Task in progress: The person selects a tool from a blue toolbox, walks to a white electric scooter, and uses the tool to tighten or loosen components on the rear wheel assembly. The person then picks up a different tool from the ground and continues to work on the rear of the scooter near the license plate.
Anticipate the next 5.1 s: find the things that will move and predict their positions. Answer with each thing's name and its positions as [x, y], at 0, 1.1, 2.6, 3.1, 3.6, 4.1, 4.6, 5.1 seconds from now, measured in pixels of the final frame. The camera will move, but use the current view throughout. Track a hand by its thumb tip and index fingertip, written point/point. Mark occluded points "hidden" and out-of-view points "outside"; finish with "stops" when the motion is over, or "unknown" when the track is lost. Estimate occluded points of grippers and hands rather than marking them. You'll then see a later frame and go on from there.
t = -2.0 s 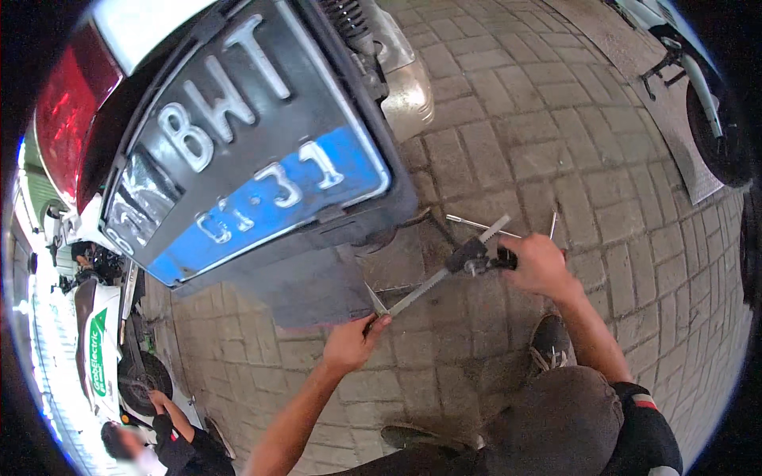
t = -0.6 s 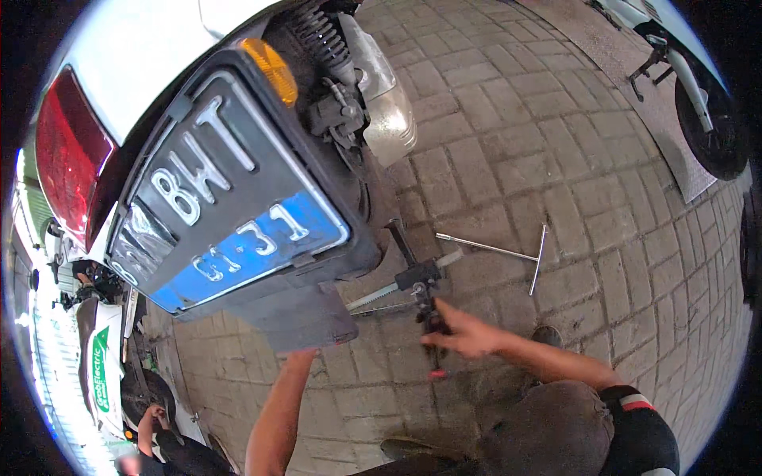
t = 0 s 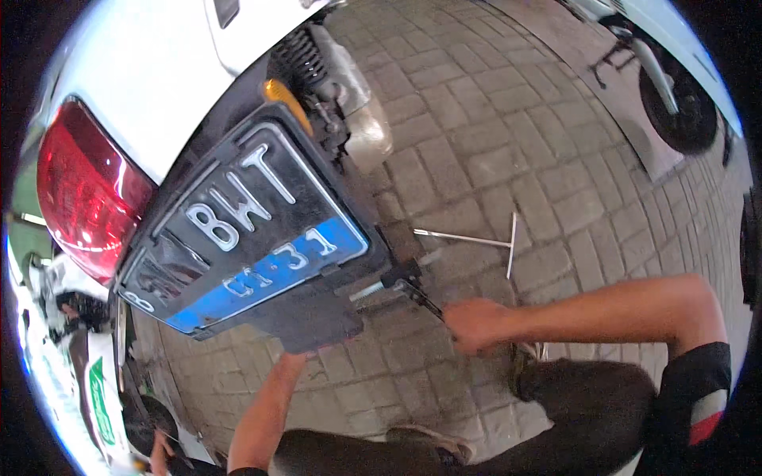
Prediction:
tire bead breaker clamp with toothed bar: [399, 275] [368, 284] [364, 251] [366, 257] [375, 259] [381, 257] [382, 274] [380, 275]
ratchet wrench with black handle: [429, 305] [393, 326] [365, 307] [397, 309] [433, 284] [436, 279] [423, 311] [381, 319]
left hand: [320, 305]/[314, 300] [345, 277]/[338, 282] [313, 280]/[306, 273] [315, 277]/[311, 280] [317, 283]/[311, 284] [323, 283]/[314, 283] [317, 293]/[304, 277] [323, 290]/[315, 282]
right hand: [460, 342]/[458, 320] [371, 339]/[384, 315] [345, 340]/[377, 315] [400, 322]/[404, 332] [444, 309]/[445, 297] [456, 295]/[456, 282] [432, 327]/[430, 313] [368, 330]/[380, 311]

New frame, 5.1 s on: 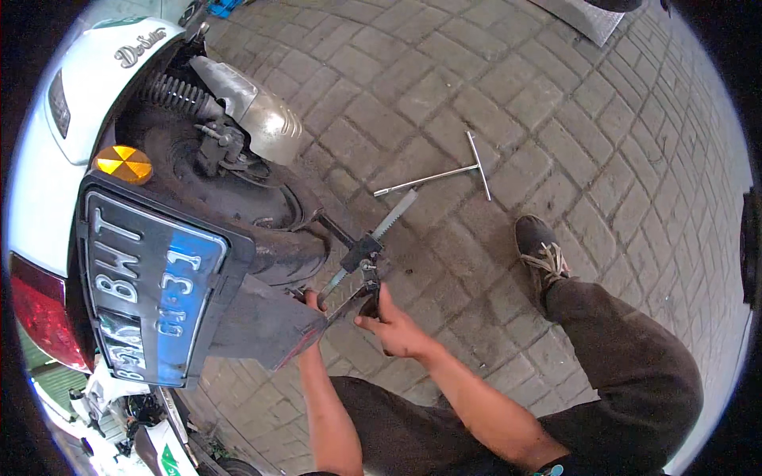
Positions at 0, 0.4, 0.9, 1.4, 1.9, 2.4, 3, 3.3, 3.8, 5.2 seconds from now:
tire bead breaker clamp with toothed bar: [360, 253] [357, 254] [355, 261] [358, 251] [356, 254] [361, 255] [376, 244] [357, 257] [361, 255] [330, 277]
ratchet wrench with black handle: [371, 297] [417, 268] [380, 311] [400, 290] [407, 293] [377, 308] [354, 310] [394, 299] [398, 299] [349, 322]
left hand: [312, 293]/[302, 288] [307, 292]/[296, 290] [311, 296]/[305, 292] [309, 291]/[302, 291] [313, 310]/[294, 304] [321, 328]/[306, 318] [320, 321]/[300, 312] [314, 326]/[303, 319] [311, 323]/[299, 313] [298, 338]/[290, 338]
right hand: [362, 314]/[367, 289] [449, 285]/[450, 268] [367, 336]/[375, 341] [401, 318]/[409, 324] [422, 325]/[429, 318] [365, 335]/[373, 340] [332, 319]/[328, 334] [395, 330]/[397, 325] [400, 331]/[414, 324] [336, 356]/[339, 344]

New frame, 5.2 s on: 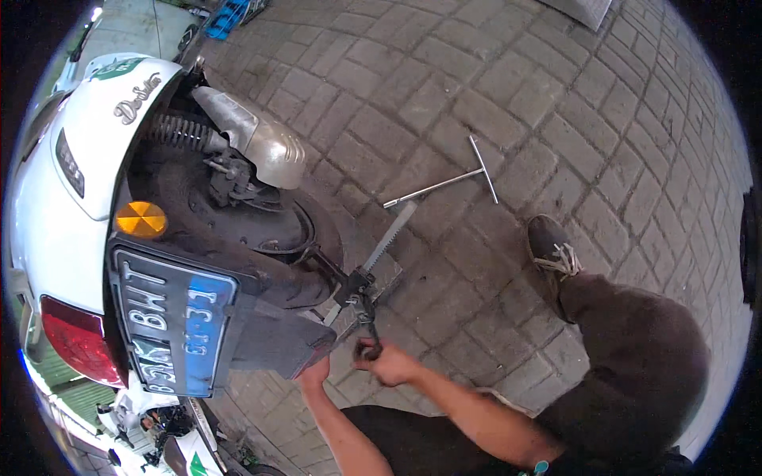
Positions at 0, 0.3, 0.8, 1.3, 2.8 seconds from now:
ratchet wrench with black handle: [370, 328] [406, 305] [398, 326] [374, 328] [358, 336]
right hand: [357, 361]/[361, 350] [425, 333]/[418, 324] [395, 346]/[402, 335] [365, 341]/[376, 333] [352, 356]/[354, 346]

